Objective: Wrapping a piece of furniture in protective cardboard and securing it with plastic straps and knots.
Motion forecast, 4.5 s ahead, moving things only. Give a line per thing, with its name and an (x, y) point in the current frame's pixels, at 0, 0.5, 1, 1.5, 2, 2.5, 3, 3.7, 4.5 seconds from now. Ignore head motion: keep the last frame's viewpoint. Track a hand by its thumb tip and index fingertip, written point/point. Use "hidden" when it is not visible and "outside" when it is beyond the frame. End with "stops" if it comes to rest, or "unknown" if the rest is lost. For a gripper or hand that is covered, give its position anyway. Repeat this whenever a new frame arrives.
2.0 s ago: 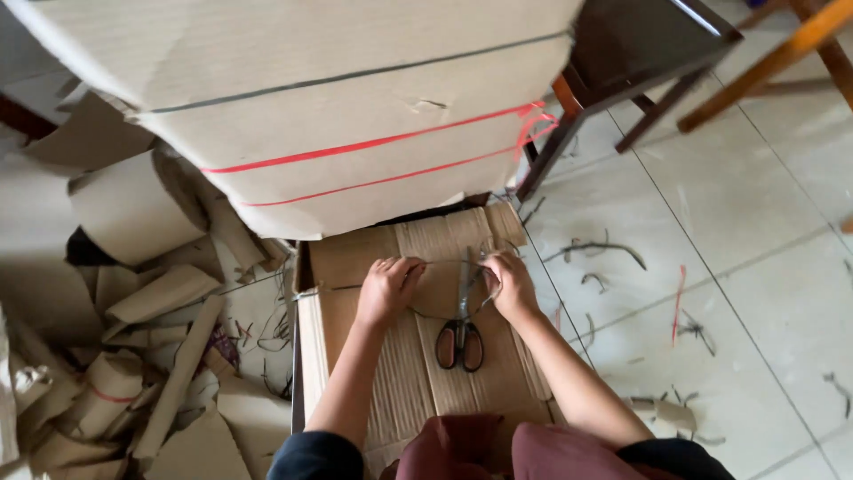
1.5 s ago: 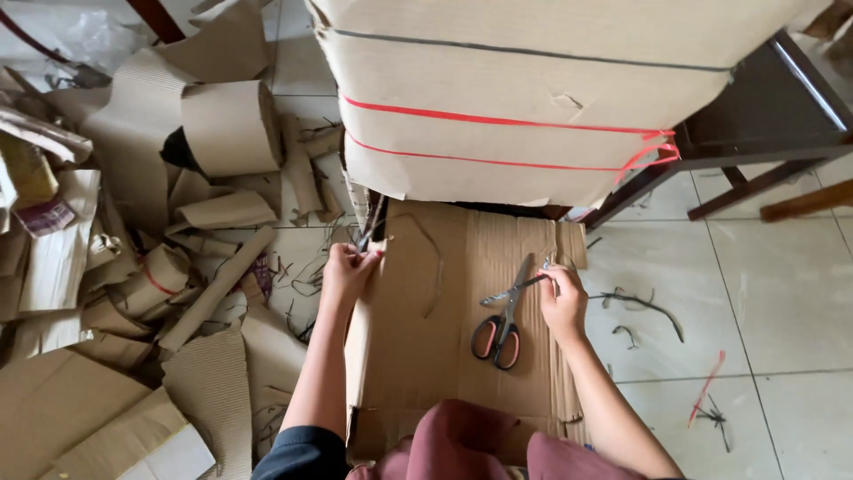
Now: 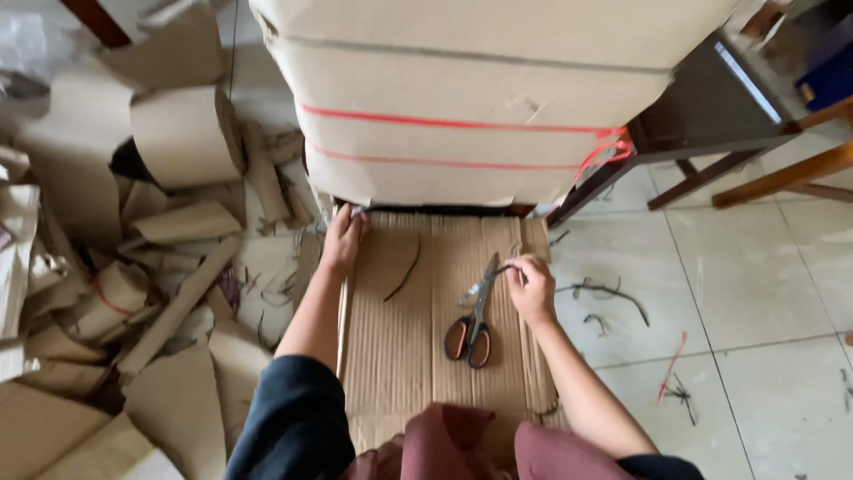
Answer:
long black plastic strap: (498, 271) (419, 227) (439, 246) (444, 243) (442, 246) (447, 243) (444, 246) (441, 245) (436, 243)
left hand: (358, 216)/(366, 222) (477, 236)/(476, 241) (499, 257)/(501, 253) (513, 253)/(497, 269) (520, 252)/(499, 266) (511, 248)/(502, 254) (509, 246)/(509, 245) (493, 235)/(493, 236) (486, 232)/(487, 232)
right hand: (509, 265)/(505, 266) (510, 266)/(504, 266) (503, 259)/(496, 261) (512, 242)/(514, 243) (555, 267)/(573, 255) (525, 252)/(519, 250) (540, 238)/(538, 237) (536, 224)/(536, 219) (524, 232)/(518, 237)

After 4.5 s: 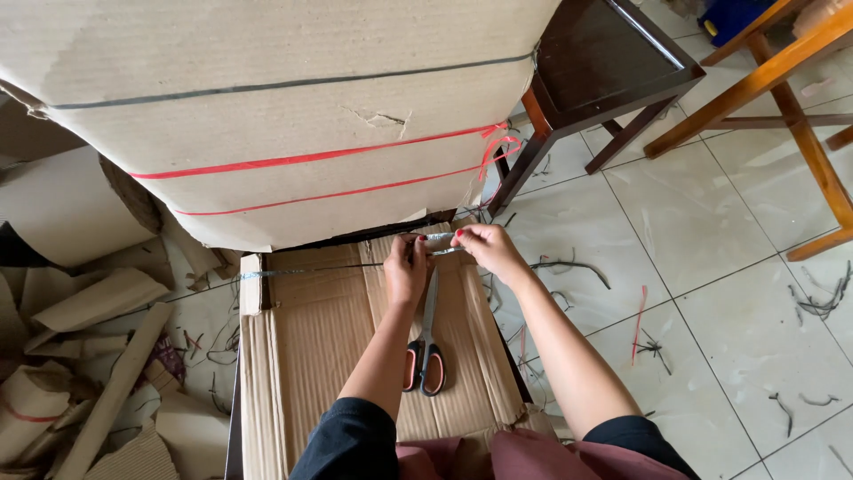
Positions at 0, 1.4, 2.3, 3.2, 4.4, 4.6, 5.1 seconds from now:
long black plastic strap: (371, 264) (377, 232) (372, 245) (379, 248) (375, 243) stops
left hand: (421, 241)/(422, 240) (461, 239)/(467, 229) (389, 255)/(400, 258) (379, 258)/(390, 266) (412, 262)/(412, 243) (426, 257)/(409, 244) (463, 255)/(463, 251)
right hand: (458, 233)/(453, 240) (453, 216)/(448, 216) (477, 238)/(479, 236) (512, 223)/(513, 229) (459, 238)/(469, 242) stops

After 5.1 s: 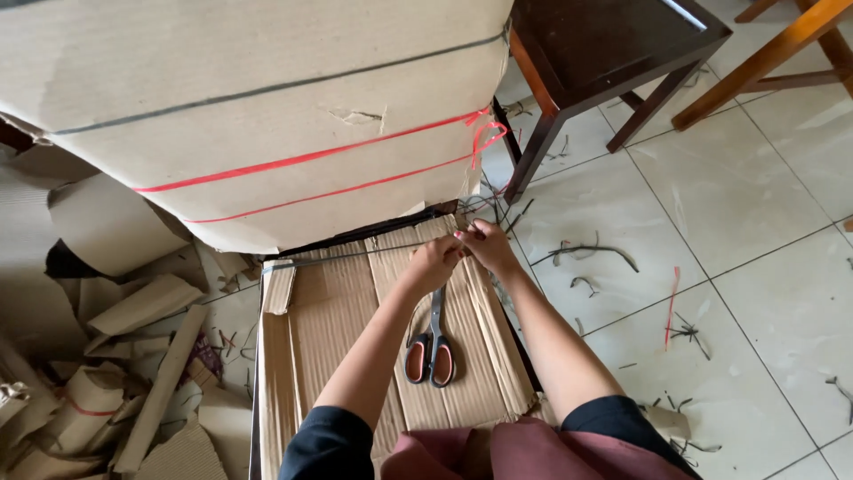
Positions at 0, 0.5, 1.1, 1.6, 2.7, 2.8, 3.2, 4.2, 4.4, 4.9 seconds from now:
left hand: (459, 257)/(460, 252) (480, 242)/(487, 237) (460, 249)/(459, 245) (460, 243)/(459, 239) (465, 244)/(463, 241) (464, 245)/(461, 241) (462, 244)/(461, 239) (451, 254)/(442, 233) (447, 251)/(438, 235) (449, 250)/(453, 248)
right hand: (459, 235)/(468, 243) (465, 237)/(468, 242) (461, 237)/(464, 244) (464, 236)/(463, 239) (508, 187)/(499, 182) (511, 199)/(528, 202) (458, 242)/(467, 235) (461, 253)/(459, 247) (458, 257)/(456, 252) (457, 248)/(452, 247)

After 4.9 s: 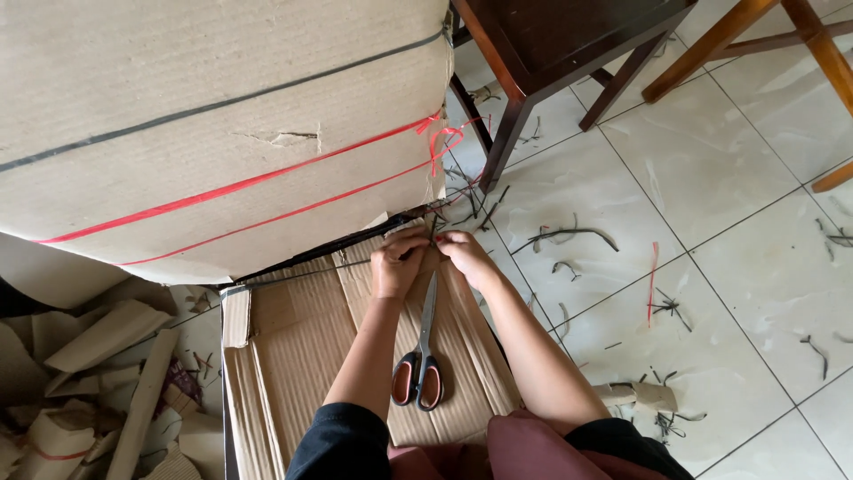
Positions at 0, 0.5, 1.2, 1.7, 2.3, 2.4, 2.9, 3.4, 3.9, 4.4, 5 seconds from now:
scissors with black and orange handles: (422, 347) (422, 347) (422, 347) (422, 347) (444, 342) (443, 342) (450, 335) (479, 342) (459, 286) (437, 331) (437, 329)
long black plastic strap: (336, 267) (336, 264) (339, 262) (337, 260) (345, 261) (342, 261) (341, 254) (340, 256) (342, 255) (349, 245) (349, 245)
short black plastic strap piece: hidden hidden hidden hidden hidden hidden hidden hidden (368, 213) (356, 280) (365, 354)
left hand: (423, 244)/(427, 243) (424, 239)/(421, 241) (396, 233)/(404, 237) (417, 239)/(405, 245) (432, 232)/(431, 225) (430, 236)/(426, 225) (418, 252)/(414, 232) (436, 232)/(433, 228) (423, 236)/(418, 233) (389, 259)/(387, 255) (390, 326)/(388, 319)
right hand: (433, 241)/(429, 239) (440, 251)/(433, 245) (459, 241)/(458, 238) (494, 257)/(491, 252) (406, 380)/(418, 373) (403, 381)/(417, 370) (447, 361)/(474, 343) (495, 371)/(510, 364) (493, 276)/(447, 316) (448, 336)/(451, 352) (447, 377)/(448, 360)

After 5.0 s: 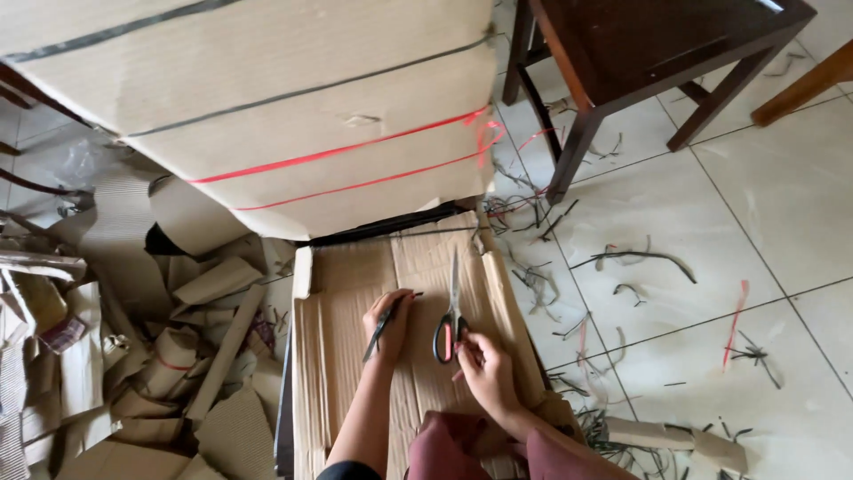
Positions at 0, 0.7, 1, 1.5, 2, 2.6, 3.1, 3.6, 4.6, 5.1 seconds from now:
scissors with black and orange handles: (453, 309) (410, 307) stops
long black plastic strap: (396, 236) (396, 236) (396, 236) (346, 239) (278, 271) (310, 262) (327, 260) (355, 250) (341, 256) (337, 262)
short black plastic strap piece: (385, 321) (326, 296) (332, 295) (335, 297) (303, 316) (319, 294) (306, 265) (295, 262) (290, 254) (312, 269)
left hand: (409, 300)/(409, 294) (307, 291)/(303, 287) (307, 293)/(307, 287) (307, 295)/(306, 297) (293, 311)/(294, 295) (307, 298)/(301, 289) (290, 281)/(288, 264) (282, 270)/(286, 270) (283, 273)/(292, 277) (311, 277)/(298, 275)
right hand: (457, 352)/(460, 337) (432, 345)/(430, 335) (404, 266)/(401, 259) (349, 247)/(352, 245) (274, 281)/(271, 276) (318, 266)/(316, 260) (324, 278)/(325, 268) (387, 261)/(404, 237) (388, 259)/(399, 247) (375, 269)/(374, 253)

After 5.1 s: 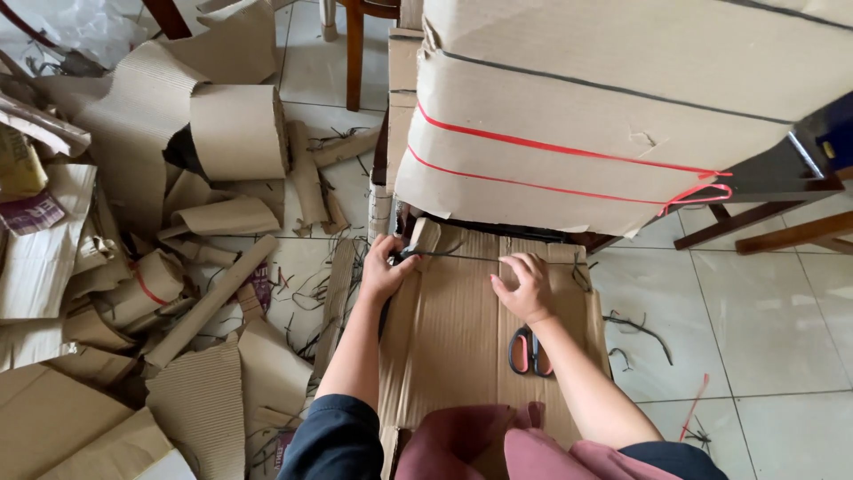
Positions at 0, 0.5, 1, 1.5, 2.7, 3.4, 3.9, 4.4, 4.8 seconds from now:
long black plastic strap: (476, 259) (500, 263) (503, 269) (499, 269) (545, 271) (545, 271) hidden hidden hidden
short black plastic strap piece: (421, 252) (417, 260) (414, 264) (405, 261) (557, 374) (690, 422) outside outside outside
flat brown cardboard sheet with folded edges: (489, 336) (487, 340) (482, 347) (482, 343) (464, 344) stops
left hand: (419, 260)/(402, 252) (403, 266)/(390, 253) (397, 271)/(387, 258) (400, 264)/(387, 252) (537, 388)/(528, 374) outside outside outside outside
right hand: (491, 276)/(499, 261) (551, 269)/(562, 272) (555, 279)/(567, 280) (566, 289)/(570, 280) (549, 404)/(543, 396) (674, 430)/(659, 429) outside outside outside

